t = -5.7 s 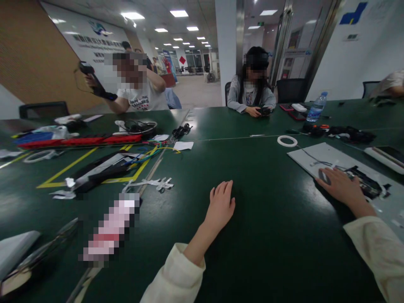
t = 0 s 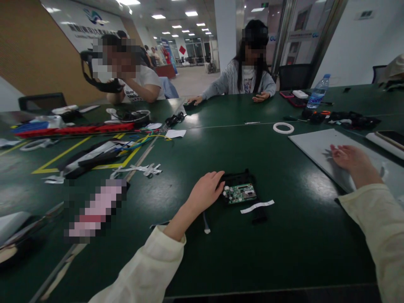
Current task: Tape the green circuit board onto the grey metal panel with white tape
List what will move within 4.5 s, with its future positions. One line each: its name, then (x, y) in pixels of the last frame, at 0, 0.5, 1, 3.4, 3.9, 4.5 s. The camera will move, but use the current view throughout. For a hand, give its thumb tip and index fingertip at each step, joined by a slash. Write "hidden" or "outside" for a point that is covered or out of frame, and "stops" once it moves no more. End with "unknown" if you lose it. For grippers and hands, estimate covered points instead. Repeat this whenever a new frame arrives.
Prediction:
long white tape strip: (333, 151) (337, 151) (319, 140) (204, 199) stops
long white tape strip: (383, 172) (383, 172) (383, 172) hidden (204, 175) (205, 186)
left hand: (224, 182)/(226, 173) (225, 182)/(227, 173) (225, 182)/(227, 173) (229, 187)/(228, 176) (227, 190)/(227, 184) (225, 193)/(228, 178)
right hand: (347, 140)/(342, 140) (345, 149)/(349, 143) (322, 138)/(322, 133) unknown

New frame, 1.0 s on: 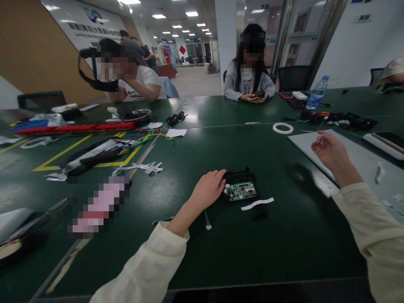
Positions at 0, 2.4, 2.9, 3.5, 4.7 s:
long white tape strip: (318, 140) (207, 195) stops
long white tape strip: (379, 173) hidden (207, 171) (207, 183) (213, 190)
left hand: (226, 180)/(228, 171) (230, 185)/(229, 174) (228, 187)/(228, 182) (226, 190)/(229, 176) (235, 208)/(236, 169)

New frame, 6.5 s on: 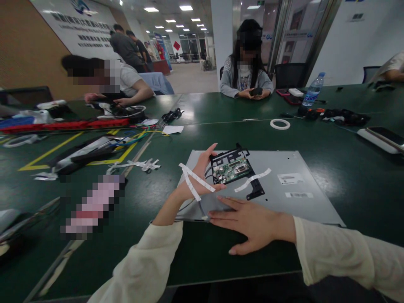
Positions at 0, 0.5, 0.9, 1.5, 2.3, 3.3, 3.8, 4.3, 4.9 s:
green circuit board in black bracket: hidden (235, 173) (238, 175) (242, 175) (242, 174) stops
long white tape strip: hidden (199, 184) (205, 183) (209, 184) (210, 184) (209, 189) (219, 199) stops
long white tape strip: hidden (207, 179) (213, 180) (216, 180) (216, 179) (216, 184) (228, 199) (229, 198) (228, 194)
right hand: (234, 258)/(212, 220) (234, 256)/(211, 230) (231, 254)/(212, 232) (230, 251)/(214, 233) (231, 249)/(219, 237) (246, 205)/(240, 203) (267, 178)/(269, 182) (273, 178)/(270, 177) (270, 180)/(264, 179)

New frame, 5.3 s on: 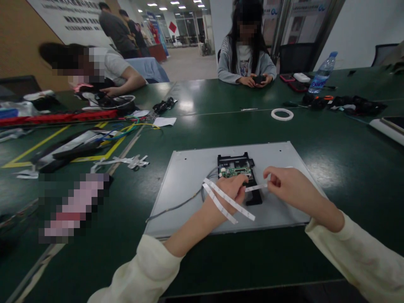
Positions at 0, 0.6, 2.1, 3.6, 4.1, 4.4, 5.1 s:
short white tape strip: (255, 188) (251, 188) (250, 195) stops
long white tape strip: (220, 205) (224, 206) (216, 205) (220, 172) (222, 175) stops
long white tape strip: (230, 200) (232, 201) (250, 160) (250, 161) (246, 162) stops
left hand: (242, 189)/(248, 184) (245, 192)/(246, 187) (234, 189)/(237, 183) (233, 159)/(239, 152) (233, 163)/(241, 156) stops
right hand: (271, 183)/(265, 180) (264, 184)/(263, 183) (270, 174)/(267, 167) (256, 166)/(256, 165) (257, 169)/(255, 168) stops

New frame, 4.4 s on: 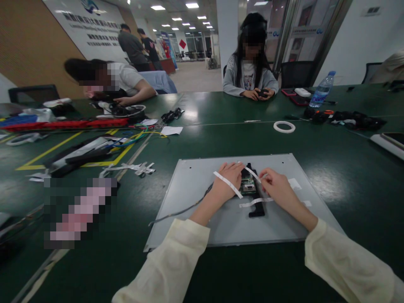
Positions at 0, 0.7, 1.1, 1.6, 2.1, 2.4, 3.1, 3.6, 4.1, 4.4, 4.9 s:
long white tape strip: (228, 183) (229, 184) (229, 184) (229, 184) (229, 183) (230, 183) (239, 181) (245, 171) (252, 164) (252, 168) (255, 173)
left hand: (240, 173)/(246, 167) (241, 174)/(246, 167) (241, 174)/(246, 167) (240, 174)/(245, 164) (240, 174)/(243, 162) (241, 174)/(244, 162) (241, 174)/(242, 162) (241, 174)/(243, 162) (234, 165)/(238, 160) (237, 160)/(240, 165) (243, 169)/(243, 175)
right hand: (263, 181)/(259, 180) (260, 182)/(260, 179) (266, 183)/(262, 180) (262, 184)/(254, 177) (248, 203)/(237, 190) (250, 197)/(242, 192) (260, 184)/(255, 183) (266, 175)/(263, 174) (272, 170)/(268, 169) (269, 172)/(266, 172) (264, 176)/(260, 170)

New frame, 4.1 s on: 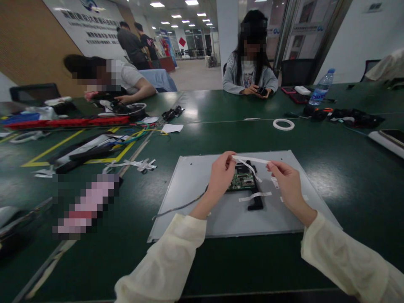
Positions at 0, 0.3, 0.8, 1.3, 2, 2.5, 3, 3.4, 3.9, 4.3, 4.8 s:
green circuit board in black bracket: (242, 178) (242, 178) (242, 178) (242, 178) (242, 178) (242, 178) (242, 178) (242, 178) (242, 178) (242, 178) (274, 165)
grey metal panel: (243, 193) (243, 193) (243, 193) (243, 193) (243, 193) (243, 193) (243, 193) (243, 193) (243, 193) (246, 195) (291, 181)
short white tape strip: (255, 195) (255, 195) (255, 195) (255, 195) (255, 195) (255, 195) (255, 195) (255, 195) (255, 195) (255, 195) (281, 185)
long white tape strip: (251, 159) (250, 163) (254, 167) (250, 169) (217, 172) (211, 181) (213, 182) (212, 182) (212, 181) (212, 181) (252, 157)
long white tape strip: (251, 169) (251, 169) (251, 169) (251, 169) (251, 169) (251, 169) (251, 169) (251, 169) (251, 169) (251, 169) (288, 163)
left hand: (233, 160)/(237, 156) (236, 155)/(239, 161) (242, 164)/(241, 170) (241, 166)/(241, 166) (218, 165)/(218, 163) (213, 173)/(213, 173) (215, 175)/(213, 173) (210, 169)/(206, 163) (208, 169)/(206, 165) (204, 169)/(201, 165) (204, 168)/(204, 162)
right hand: (269, 165)/(267, 165) (267, 167)/(264, 167) (262, 171)/(258, 165) (261, 173)/(258, 172) (225, 189)/(221, 187) (217, 197)/(212, 195) (216, 201)/(213, 198) (213, 212)/(213, 210) (205, 252)/(192, 236) (205, 236)/(192, 216) (233, 184)/(231, 172)

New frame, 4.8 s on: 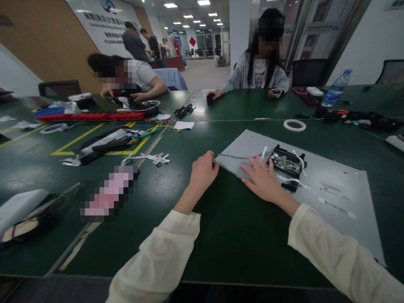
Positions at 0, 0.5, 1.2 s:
green circuit board in black bracket: (287, 162) (311, 163) (339, 169)
grey metal panel: (302, 179) (330, 182) (355, 190)
short white tape strip: (294, 181) (311, 183) (336, 190)
long white tape strip: (264, 153) (289, 150) (317, 153)
long white tape strip: (300, 161) (326, 163) (357, 170)
right hand: (244, 179)/(241, 168) (262, 164)/(263, 155) (286, 159)/(287, 153)

